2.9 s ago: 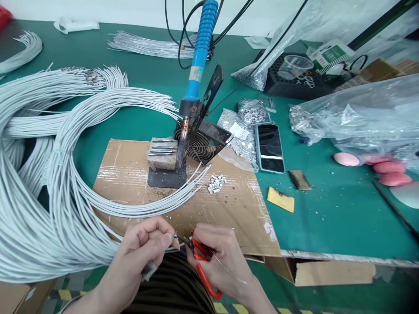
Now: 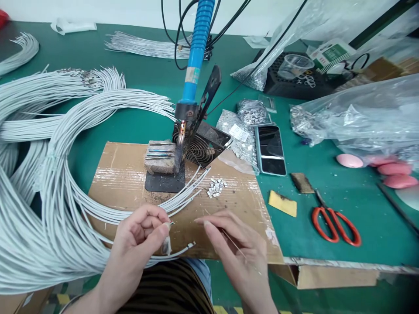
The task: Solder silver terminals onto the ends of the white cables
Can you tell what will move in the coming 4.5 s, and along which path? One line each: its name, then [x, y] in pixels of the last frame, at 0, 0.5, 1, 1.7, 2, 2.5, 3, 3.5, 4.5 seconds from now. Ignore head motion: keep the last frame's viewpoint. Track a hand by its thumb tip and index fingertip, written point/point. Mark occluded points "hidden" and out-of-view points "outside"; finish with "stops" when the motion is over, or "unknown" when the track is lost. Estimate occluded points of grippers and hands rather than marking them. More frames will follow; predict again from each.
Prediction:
white cable: [159, 229] [157, 240] [162, 230] [163, 217] [163, 216] [166, 215] [156, 226] stops
small silver terminal: hidden hidden hidden hidden [213, 195] [202, 205] [178, 220] stops
thin solder wire: [236, 246] [213, 260] [220, 245] [260, 233] [249, 231] [235, 232] [215, 234] stops
left hand: [170, 220]/[167, 225] [176, 223]/[170, 235] [173, 217]/[167, 231] [177, 209]/[168, 216] [173, 207]/[168, 217] [172, 206]/[169, 215] [174, 212]/[175, 219] [179, 212]/[171, 219] [172, 208]/[168, 221]
right hand: [206, 221]/[196, 225] [178, 225]/[186, 251] [193, 221]/[175, 224] [220, 195]/[221, 196] [215, 194]/[216, 195] [204, 205]/[202, 202] [179, 213]/[172, 208] [180, 213]/[173, 216] [182, 217]/[179, 219]

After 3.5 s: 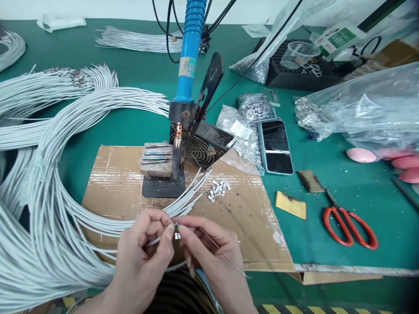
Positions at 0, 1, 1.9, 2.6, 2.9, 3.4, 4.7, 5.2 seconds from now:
white cable: [155, 241] [154, 238] [153, 240] [154, 237] [154, 232] [151, 213] [155, 195] [154, 194]
small silver terminal: [177, 235] [179, 236] [183, 228] [180, 227] [183, 223] [174, 201] [176, 185] [175, 185]
thin solder wire: [221, 250] [223, 249] [230, 246] [227, 247] [225, 244] [222, 240] [217, 218] [217, 216]
left hand: [178, 224]/[170, 232] [170, 219]/[166, 233] [171, 227]/[168, 235] [173, 225]/[170, 235] [173, 223]/[168, 233] [172, 204]/[165, 210] [174, 186]/[169, 191] [172, 183]/[168, 190]
right hand: [179, 226]/[171, 227] [181, 230]/[178, 233] [185, 221]/[185, 225] [181, 223]/[177, 222] [207, 217]/[188, 206] [207, 206]/[207, 229] [193, 194]/[196, 205] [192, 192]/[196, 203]

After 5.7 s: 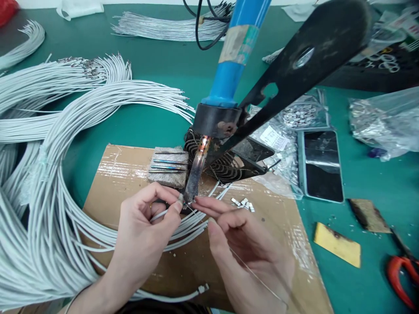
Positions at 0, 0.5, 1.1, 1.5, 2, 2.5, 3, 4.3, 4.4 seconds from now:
thin solder wire: [245, 264] [243, 264] [243, 264] [243, 264] [242, 264] [241, 263] [240, 263] [237, 261] [237, 261]
right hand: [208, 218]/[213, 237] [205, 217]/[211, 236] [205, 217]/[209, 233] [207, 215]/[210, 233] [204, 217]/[207, 233] [202, 217]/[206, 234] [203, 214]/[205, 233] [201, 215]/[202, 229] [201, 215]/[201, 230]

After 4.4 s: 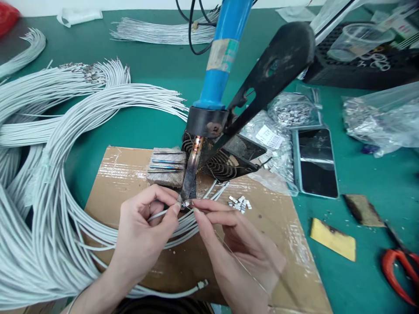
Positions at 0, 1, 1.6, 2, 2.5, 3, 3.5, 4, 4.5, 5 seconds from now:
white cable: [158, 215] [157, 242] [153, 232] [157, 218] [158, 216] [157, 217] [157, 217] [156, 216] [158, 216] [160, 220]
small silver terminal: [186, 203] [188, 226] [181, 218] [185, 203] [186, 202] [186, 203] [187, 203] [185, 202] [187, 204] [185, 216]
thin solder wire: [232, 254] [233, 265] [239, 280] [232, 261] [235, 260] [237, 265] [238, 266] [237, 265] [236, 264] [275, 260]
left hand: [180, 204]/[177, 211] [179, 223]/[177, 235] [176, 218]/[173, 226] [178, 208]/[177, 214] [175, 203]/[177, 211] [177, 204]/[177, 212] [175, 204]/[176, 212] [176, 202]/[176, 210] [180, 205]/[177, 210] [175, 211]/[174, 221]
right hand: [198, 212]/[199, 226] [198, 222]/[195, 235] [209, 229]/[209, 247] [201, 219]/[204, 234] [205, 217]/[209, 233] [206, 218]/[210, 235] [205, 219]/[209, 236] [204, 219]/[208, 235] [206, 217]/[208, 234] [254, 215]/[247, 225]

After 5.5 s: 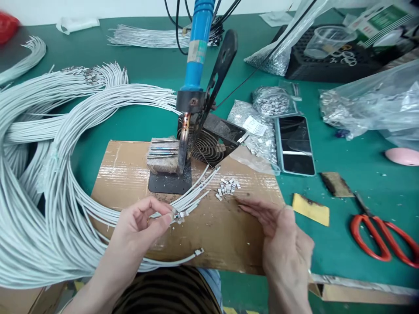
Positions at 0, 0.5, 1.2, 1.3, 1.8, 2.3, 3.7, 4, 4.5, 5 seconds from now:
white cable: [156, 216] [179, 261] [176, 257] stops
white cable: hidden hidden [174, 234] [179, 244] [178, 248] [176, 239] [178, 241] [178, 243] [170, 251] [177, 239]
small silver terminal: [179, 215] [199, 252] [197, 245] stops
thin solder wire: [246, 211] [240, 208] [238, 208] [238, 213] [236, 250] [233, 247] [232, 263] [229, 258] [237, 261] [229, 252]
left hand: [173, 208]/[168, 218] [174, 251]/[182, 263] [159, 243]/[167, 234] [181, 260]/[183, 237] [193, 242]/[190, 256] [186, 233]/[181, 247] [188, 233]/[181, 249] [189, 236]/[181, 249] [186, 243]/[178, 259] [191, 229]/[183, 252]
right hand: [287, 205]/[247, 203] [264, 210]/[228, 213] [257, 208]/[226, 214] [243, 212]/[220, 218] [194, 235]/[196, 243] [200, 224]/[192, 227] [192, 237]/[185, 234] [190, 238]/[184, 238] [192, 249]/[191, 261] [193, 234]/[192, 249]

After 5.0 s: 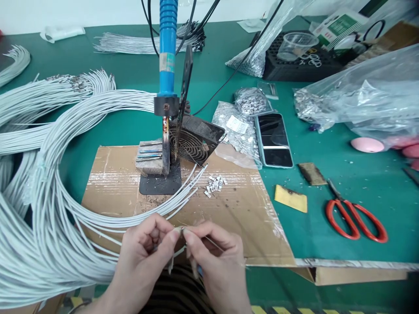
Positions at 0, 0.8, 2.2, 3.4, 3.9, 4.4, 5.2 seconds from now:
white cable: [167, 237] [159, 240] [154, 219] [156, 224] [156, 221] [150, 203] [149, 187]
small silver terminal: hidden hidden hidden [178, 222] [182, 218] [172, 197] [170, 179]
thin solder wire: [215, 245] [206, 243] [255, 231] [218, 229] [223, 240] [213, 228] [209, 213]
left hand: [179, 226]/[173, 250] [182, 232]/[174, 241] [173, 216]/[167, 217] [173, 222]/[170, 228] [171, 218]/[170, 225] [168, 199]/[164, 204] [167, 183]/[162, 185]
right hand: [182, 232]/[181, 246] [179, 227]/[186, 247] [221, 197]/[218, 195] [180, 217]/[178, 220] [193, 207]/[179, 210] [197, 201]/[198, 219] [184, 189]/[187, 200]

